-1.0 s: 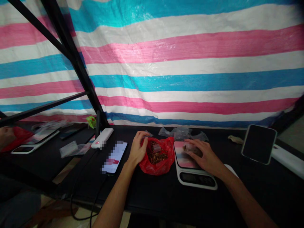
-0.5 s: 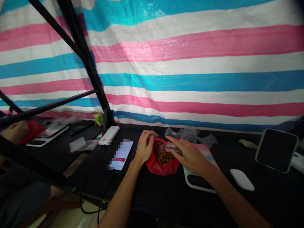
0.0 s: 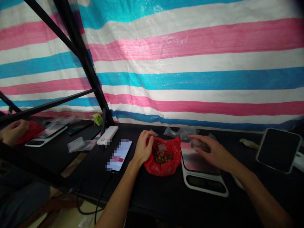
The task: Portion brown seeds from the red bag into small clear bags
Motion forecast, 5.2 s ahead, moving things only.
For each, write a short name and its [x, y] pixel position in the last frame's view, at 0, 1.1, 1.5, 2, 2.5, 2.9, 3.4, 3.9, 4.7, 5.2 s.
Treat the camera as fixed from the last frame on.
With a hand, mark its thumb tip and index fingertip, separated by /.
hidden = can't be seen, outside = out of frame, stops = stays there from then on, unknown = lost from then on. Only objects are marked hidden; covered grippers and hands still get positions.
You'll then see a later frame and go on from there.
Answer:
small clear zip bag: [199, 146] [198, 148] [199, 145] [166, 140] [164, 146] [166, 147] [168, 149] [168, 151] [168, 150] [146, 130]
left hand: [152, 136]/[155, 136] [150, 135]/[153, 136] [152, 136]/[156, 137] [164, 144]/[164, 138] [161, 139]/[164, 140] [161, 138]/[162, 144] [163, 141]/[166, 144] [165, 143]/[168, 145] [167, 144]/[168, 145] [142, 123]/[144, 125]
right hand: [194, 147]/[187, 136] [197, 147]/[193, 137] [195, 147]/[194, 135] [165, 141]/[167, 133] [168, 144]/[168, 135] [172, 142]/[171, 135] [173, 143]/[172, 134] [173, 145]/[171, 133] [171, 145]/[171, 134] [181, 137]/[180, 129]

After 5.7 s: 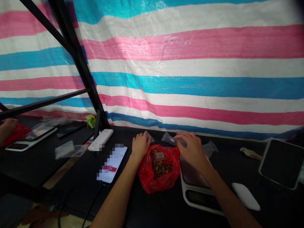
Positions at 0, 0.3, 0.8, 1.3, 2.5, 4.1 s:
small clear zip bag: [149, 139] hidden hidden hidden [141, 139] [141, 139]
small clear zip bag: [168, 138] [166, 137] [148, 131] [144, 140] [148, 178] hidden
left hand: [150, 137]/[146, 132] [146, 129]/[145, 126] [153, 127]/[154, 130] [149, 141]/[146, 143] [151, 176]/[146, 173] unknown
right hand: [178, 139]/[174, 139] [171, 140]/[168, 141] [165, 147]/[158, 147] [168, 154]/[161, 149] [171, 160]/[164, 157] [162, 160]/[158, 154]

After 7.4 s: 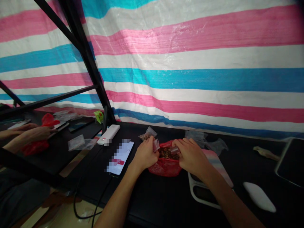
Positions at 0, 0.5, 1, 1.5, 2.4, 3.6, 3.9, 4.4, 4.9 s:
small clear zip bag: [156, 145] [155, 144] [155, 142] [155, 142] [160, 147] [162, 147] [162, 146] [158, 139] [155, 148]
small clear scoop cup: [174, 149] [172, 151] [169, 152] [173, 148] [164, 145] [167, 146] [169, 144] [172, 150] [169, 154]
left hand: [156, 151]/[156, 145] [156, 150]/[157, 148] [162, 147]/[160, 145] [161, 141]/[160, 141] [163, 150]/[163, 145] [165, 151]/[165, 144] [167, 149]/[165, 144] [159, 141]/[158, 141] [158, 155]/[156, 149]
right hand: [182, 154]/[174, 149] [178, 155]/[169, 151] [173, 155]/[168, 150] [174, 151]/[170, 145] [167, 149]/[162, 143] [165, 151]/[161, 142] [169, 146]/[167, 141] [175, 149]/[171, 147] [174, 156]/[166, 153]

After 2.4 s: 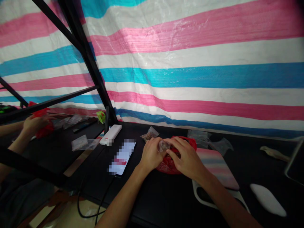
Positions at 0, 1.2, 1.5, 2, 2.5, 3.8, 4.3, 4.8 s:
red plastic bag of seeds: [172, 158] [172, 158] [172, 158] [172, 158] [172, 158] [168, 155] [163, 155] [163, 155]
small clear zip bag: [162, 147] [164, 147] [164, 145] [159, 139] [157, 147] [150, 146] [156, 141] [182, 142]
small clear scoop cup: [166, 145] [169, 145] [171, 143] [174, 149] [171, 153] [172, 152] [179, 145] [177, 143]
left hand: [165, 149]/[165, 144] [167, 150]/[167, 144] [170, 148]/[167, 143] [161, 140]/[160, 141] [160, 155]/[158, 148] [162, 152]/[159, 143] [162, 141]/[158, 137] [187, 136]/[184, 132]
right hand: [169, 149]/[164, 142] [167, 151]/[163, 142] [171, 146]/[169, 140] [177, 148]/[174, 146] [176, 155]/[168, 152] [171, 155]/[165, 149] [174, 145]/[171, 138] [178, 143]/[173, 135]

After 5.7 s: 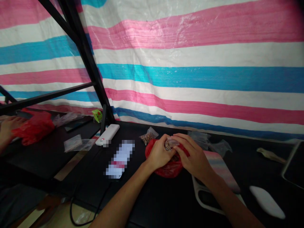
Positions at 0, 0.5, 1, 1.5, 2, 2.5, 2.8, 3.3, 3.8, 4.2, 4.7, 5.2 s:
red plastic bag of seeds: [167, 163] [167, 163] [167, 163] [167, 163] [167, 163] [170, 158] [171, 154] [167, 153] [169, 151] [174, 155] [170, 157] [170, 157]
small clear zip bag: [168, 146] [158, 135] [169, 145] [175, 151] [186, 157] [219, 150] [216, 156] [216, 158] [216, 156] [214, 157] [196, 151] [192, 149]
left hand: [176, 148]/[174, 144] [169, 138]/[162, 133] [178, 149]/[172, 131] [182, 156]/[180, 138] [191, 169]/[189, 145] [184, 160]/[186, 142] [192, 168]/[197, 154] [184, 157]/[190, 147] [189, 160]/[194, 150] [179, 147]/[183, 142] [154, 133]/[157, 132] [155, 134]/[159, 134]
right hand: [179, 146]/[170, 137] [178, 145]/[174, 139] [185, 154]/[184, 142] [204, 190]/[202, 166] [192, 168]/[189, 154] [213, 147]/[218, 148] [210, 160]/[209, 152] [224, 147]/[222, 143] [212, 158]/[210, 143] [210, 161]/[207, 145] [194, 154]/[188, 140] [188, 151]/[183, 140]

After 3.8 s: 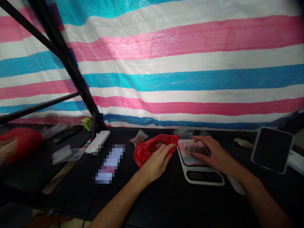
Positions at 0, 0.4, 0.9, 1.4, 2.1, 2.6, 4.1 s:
red plastic bag of seeds: [154, 150] [158, 154] [156, 156] [156, 156] [155, 150] stops
small clear zip bag: [197, 149] [196, 151] [177, 146] [174, 146] [194, 152] [194, 152] [192, 147]
left hand: [172, 156]/[177, 146] [162, 145]/[166, 140] [140, 135]/[144, 134] [141, 136]/[146, 136] [169, 159]/[171, 156] [172, 174]/[173, 175] [172, 157]/[173, 147]
right hand: [194, 153]/[191, 139] [193, 155]/[190, 141] [175, 150]/[170, 138] [171, 148]/[167, 139] [202, 147]/[194, 133] [207, 141]/[204, 128] [186, 146]/[188, 134]

